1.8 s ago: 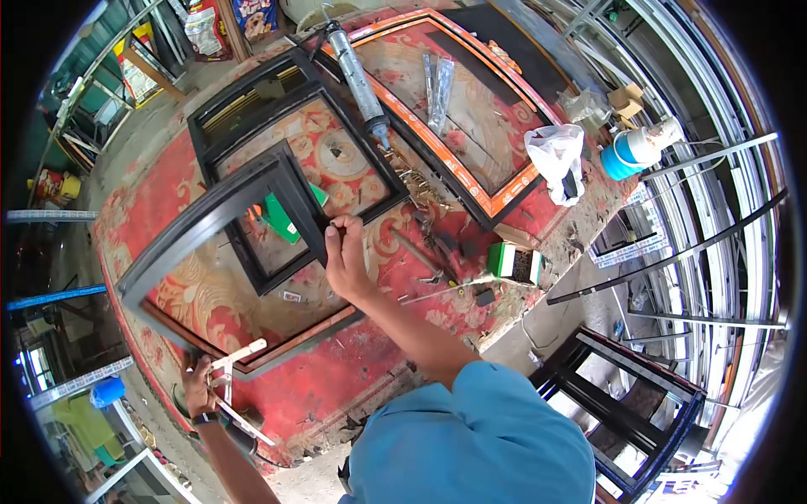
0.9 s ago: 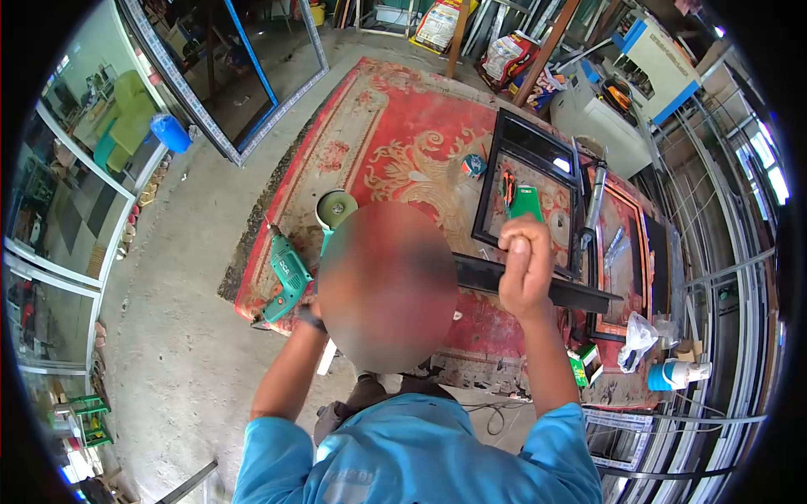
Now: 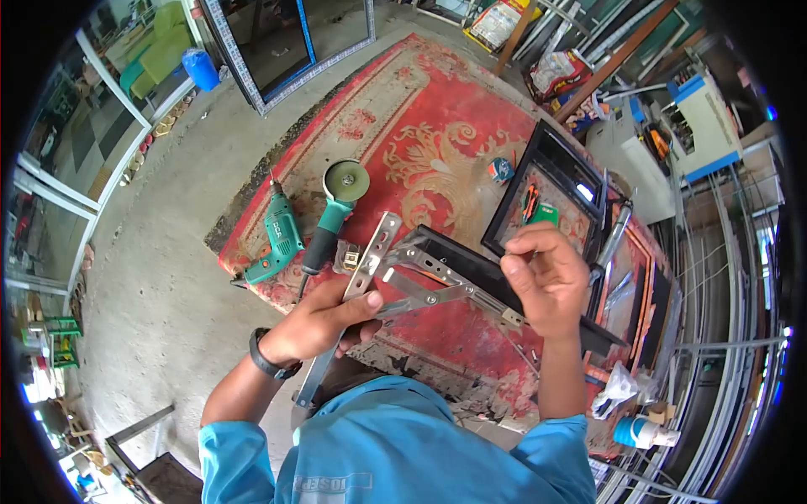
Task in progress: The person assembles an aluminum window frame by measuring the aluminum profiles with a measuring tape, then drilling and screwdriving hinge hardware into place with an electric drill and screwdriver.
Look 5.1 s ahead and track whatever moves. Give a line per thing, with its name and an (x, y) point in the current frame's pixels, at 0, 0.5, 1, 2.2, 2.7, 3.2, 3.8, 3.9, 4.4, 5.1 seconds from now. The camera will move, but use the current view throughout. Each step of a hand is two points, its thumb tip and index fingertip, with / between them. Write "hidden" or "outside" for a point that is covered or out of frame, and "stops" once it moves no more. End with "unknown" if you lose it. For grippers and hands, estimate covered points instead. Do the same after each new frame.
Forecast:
black aluminum window sash with orange tape: (504, 287) (507, 293) (487, 298) (465, 296) (468, 294) (469, 292) (469, 295) (468, 290) (518, 293) (513, 260)
steel friction stay hinge: (391, 283) (400, 287) (390, 299) (383, 302) (383, 299) (387, 297) (387, 297) (386, 296) (401, 279) (419, 250)
left hand: (376, 295)/(381, 316) (397, 295)/(399, 321) (390, 312)/(393, 338) (388, 319)/(397, 336) (389, 316)/(396, 338) (392, 314)/(403, 332) (393, 312)/(399, 332) (393, 312)/(400, 329) (337, 260)/(369, 282) (333, 303)/(329, 300)
right hand: (507, 260)/(514, 246) (463, 275)/(463, 261) (443, 290)/(445, 275) (441, 291)/(432, 281) (445, 289)/(436, 280) (446, 286)/(439, 277) (444, 284)/(439, 275) (444, 284)/(440, 274) (461, 263)/(470, 263) (472, 228)/(482, 221)

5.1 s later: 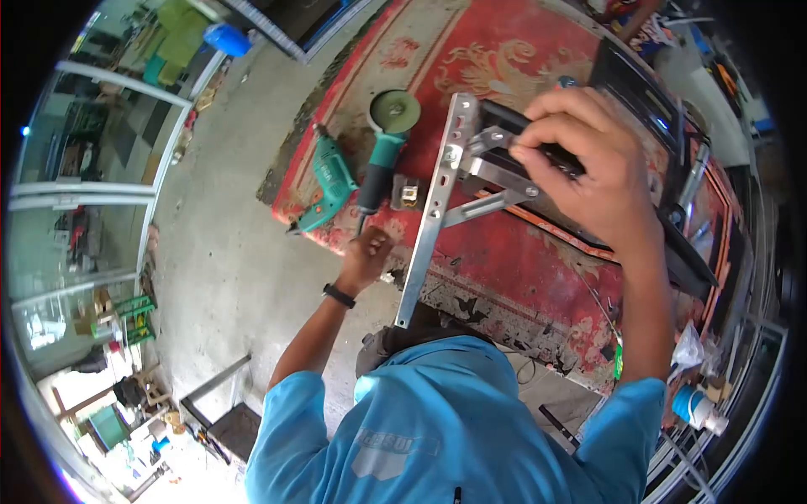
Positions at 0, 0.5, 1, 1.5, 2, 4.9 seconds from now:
black aluminum window sash with orange tape: (586, 195) (659, 239) (651, 251) (611, 295) (639, 299) (269, 342)
steel friction stay hinge: (460, 183) (511, 196) (479, 203) (429, 250) (453, 242) hidden
left hand: (390, 244)/(386, 240) (418, 280)/(417, 274) (417, 292)/(416, 287) (377, 278)/(388, 275) (439, 256)/(450, 234) (181, 435)/(174, 433)
right hand: (529, 151)/(541, 141) (546, 149)/(557, 147) (530, 186)/(540, 177) (497, 263)/(499, 256) (519, 257)/(527, 248) (202, 391)/(159, 383)

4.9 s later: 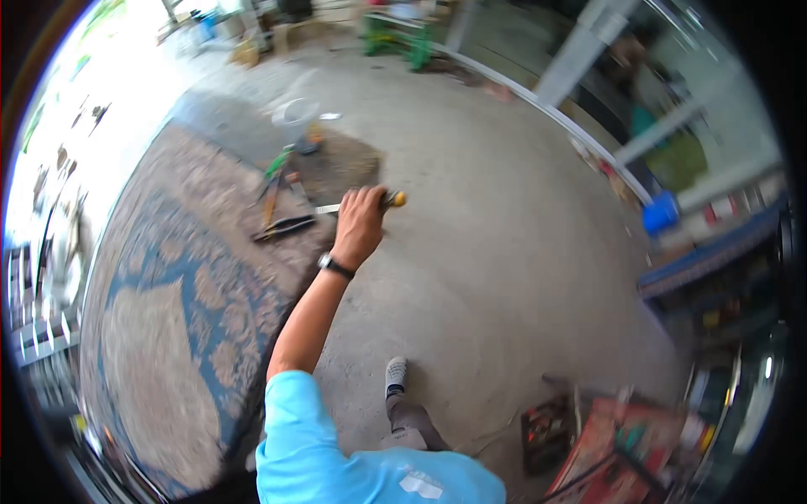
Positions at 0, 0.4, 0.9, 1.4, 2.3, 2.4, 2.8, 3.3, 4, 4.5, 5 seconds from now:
black aluminum window sash with orange tape: (612, 472) outside outside outside outside stops
yellow and black screwdriver: (372, 202) (528, 389) (652, 478) hidden hidden hidden hidden hidden hidden hidden hidden
left hand: (397, 223)/(404, 204) (529, 385)/(550, 360) (654, 477)/(675, 462) unknown
right hand: outside/(674, 503) outside outside stops

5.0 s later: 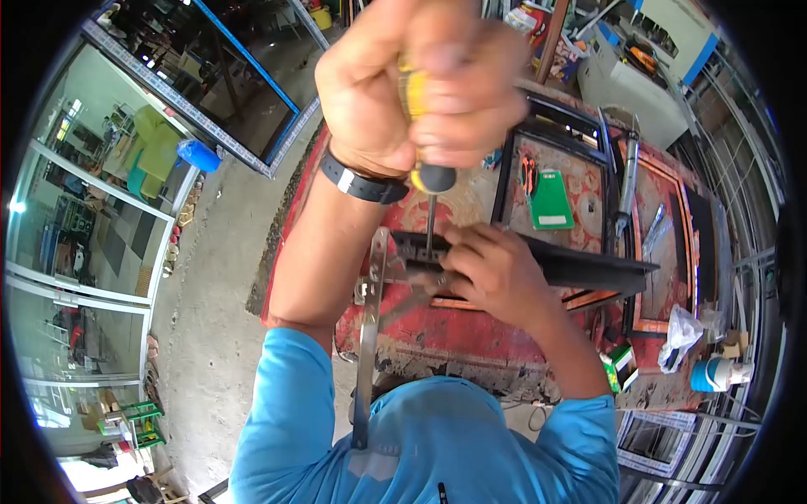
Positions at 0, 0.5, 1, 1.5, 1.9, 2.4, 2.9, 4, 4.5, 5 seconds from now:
black aluminum window sash with orange tape: (527, 267) (524, 277) (527, 276) (530, 283) (527, 281) (520, 288) (523, 291) (524, 270) (519, 268) (516, 267)
steel friction stay hinge: (388, 300) (389, 307) (386, 306) (393, 319) (388, 326) (396, 331) (398, 335) (400, 321) (404, 320) (406, 315)
yellow and black screwdriver: (429, 145) (434, 179) (403, 237) (476, 228) (452, 234) (421, 241) (379, 344) hidden (375, 224) (413, 221)
left hand: outside/(437, 77) (459, 67)/(476, 116) (450, 136)/(528, 202) (570, 98)/(589, 165) (518, 80)/(592, 179) (540, 99)/(562, 199) (587, 170)/(561, 200) (559, 126)/(566, 141) (356, 22)/(479, 147) (464, 23)/(526, 118)
right hand: (455, 285)/(453, 263) (454, 298)/(456, 277) (455, 290)/(454, 274) (458, 305)/(454, 285) (459, 295)/(447, 277) (457, 305)/(449, 291) (460, 304)/(449, 295) (460, 287)/(449, 275) (465, 282)/(453, 280) (467, 282)/(453, 276)

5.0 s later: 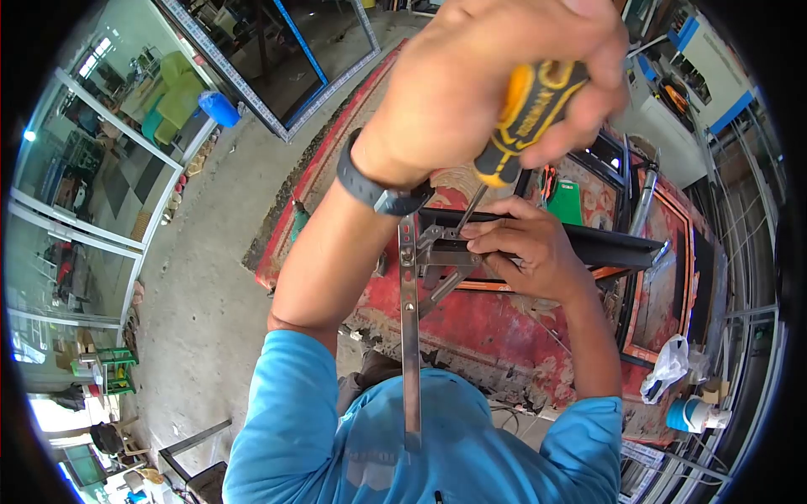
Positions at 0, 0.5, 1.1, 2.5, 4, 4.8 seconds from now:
black aluminum window sash with orange tape: (542, 249) (553, 248) (541, 237) (537, 260) (513, 272) (471, 251)
steel friction stay hinge: (424, 280) (426, 283) (420, 282) (408, 268) (384, 267) (376, 254)
yellow and black screwdriver: (520, 126) (573, 51) hidden (352, 250) (321, 255) (436, 210)
green electric drill: (299, 222) hidden hidden hidden hidden (306, 246)
left hand: outside/(622, 69) (640, 32)/(636, 113) outside/(547, 37) (393, 272)/(375, 211) (338, 240)/(338, 210) (318, 276)/(292, 232)
right hand: (491, 257)/(480, 246) (494, 255)/(486, 246) (490, 251)/(482, 240) (562, 259)/(552, 234) (524, 278)/(527, 251) (510, 267)/(501, 249)

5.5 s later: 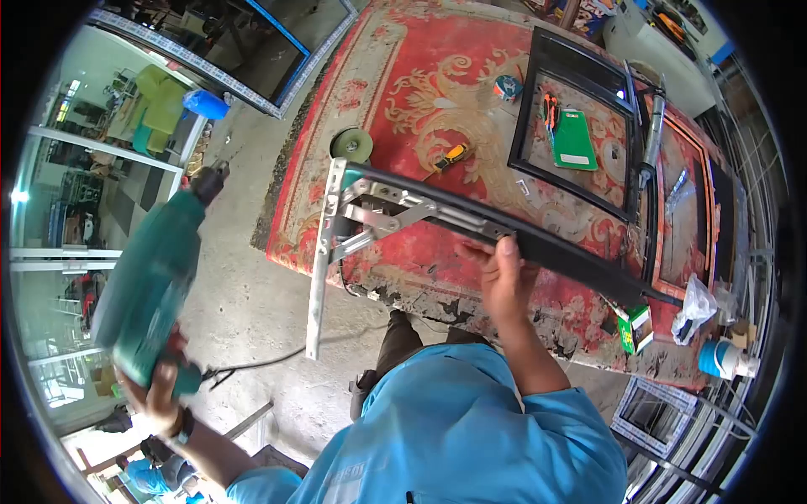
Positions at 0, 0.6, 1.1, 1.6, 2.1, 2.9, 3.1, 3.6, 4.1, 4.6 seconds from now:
black aluminum window sash with orange tape: (504, 233) (516, 257) (523, 253) (521, 254) (524, 253) (534, 238) (533, 240) (543, 268) (563, 253) (558, 244)
steel friction stay hinge: (353, 224) (375, 243) (384, 232) (385, 230) (385, 221) (383, 189) (382, 188) (326, 366) (342, 362) (350, 367)
green electric drill: (154, 283) (410, 420) (431, 381) (471, 370) (468, 369) (546, 301) (529, 294) (518, 314) (670, 320) (668, 236)
left hand: (166, 364)/(147, 323) outside/(314, 421) outside/(353, 360) outside/(427, 308) outside/(402, 311) outside/(560, 193) outside/(529, 171) (416, 488)/(481, 107) (543, 482)/(707, 193) (571, 437)/(683, 81)
right hand: (505, 237)/(501, 208) (505, 261)/(499, 235) (501, 258)/(504, 231) (501, 257)/(502, 233) (503, 254)/(507, 229) (526, 235)/(508, 213) (526, 238)/(506, 217) (515, 246)/(503, 225) (524, 230)/(517, 213) (523, 220)/(515, 205)

